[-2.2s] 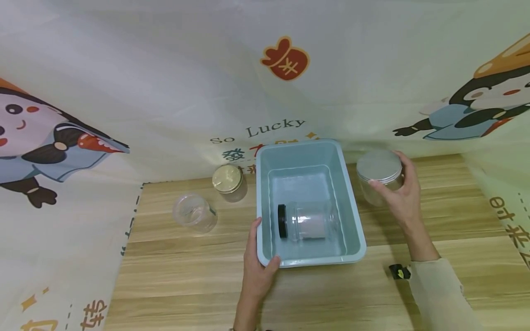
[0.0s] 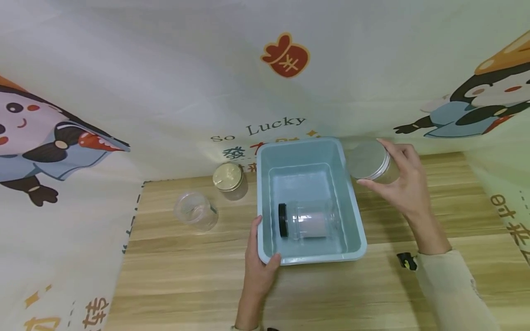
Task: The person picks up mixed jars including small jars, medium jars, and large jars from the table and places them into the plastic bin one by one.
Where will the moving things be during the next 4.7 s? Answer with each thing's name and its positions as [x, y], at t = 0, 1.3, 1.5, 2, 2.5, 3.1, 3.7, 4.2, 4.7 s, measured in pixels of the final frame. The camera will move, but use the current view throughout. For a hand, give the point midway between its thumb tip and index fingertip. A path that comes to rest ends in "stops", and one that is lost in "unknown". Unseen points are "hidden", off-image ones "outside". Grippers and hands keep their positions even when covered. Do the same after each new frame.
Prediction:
clear jar with silver lid: [373, 164] [350, 162] [346, 161] [341, 162] [332, 163] [324, 163] [314, 166] [312, 170] [310, 174]
right hand: [355, 164] [330, 163] [324, 162] [320, 163] [308, 164] [302, 165] [289, 168] [285, 172] [282, 177]

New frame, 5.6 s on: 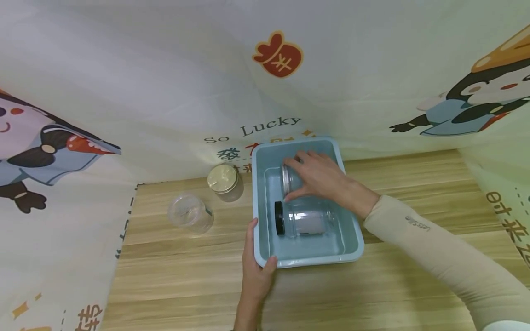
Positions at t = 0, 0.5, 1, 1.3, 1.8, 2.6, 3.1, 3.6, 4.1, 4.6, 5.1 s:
left hand: [261, 229] [261, 229] [261, 229] [261, 229] [259, 229] [261, 231] [258, 230] [252, 227] [249, 225] [244, 220] [238, 219]
right hand: [276, 181] [276, 182] [276, 180] [276, 180] [277, 181] [282, 180] [285, 181] [289, 185] [295, 186] [301, 186] [310, 184]

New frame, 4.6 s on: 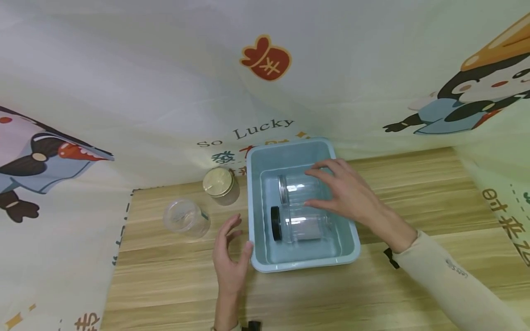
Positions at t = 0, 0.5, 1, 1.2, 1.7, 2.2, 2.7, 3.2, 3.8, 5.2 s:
left hand: [239, 223] [233, 222] [229, 223] [228, 223] [224, 225] [217, 227] [216, 226] [213, 227] [201, 231] [194, 226]
right hand: [296, 188] [305, 186] [312, 188] [315, 188] [320, 189] [323, 190] [323, 187] stops

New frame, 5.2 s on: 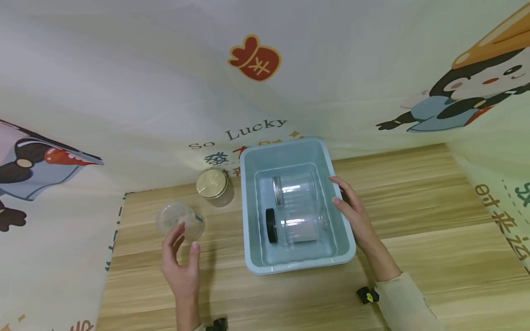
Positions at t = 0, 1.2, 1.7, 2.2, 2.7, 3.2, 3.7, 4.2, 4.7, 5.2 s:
left hand: [188, 229] [180, 227] [178, 226] [174, 226] [173, 224] [169, 223] [171, 219] [173, 216] stops

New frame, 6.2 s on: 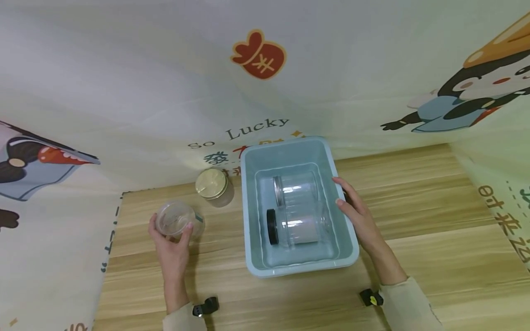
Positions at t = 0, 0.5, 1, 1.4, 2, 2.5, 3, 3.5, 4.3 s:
clear jar with clear lid and teal label: [180, 222] [180, 222] [180, 222] [180, 222] [180, 222] [180, 222] [180, 222] [180, 222] [163, 214]
left hand: [174, 215] [174, 215] [171, 215] [171, 215] [166, 214] [162, 213] [159, 210] [155, 206] [165, 198]

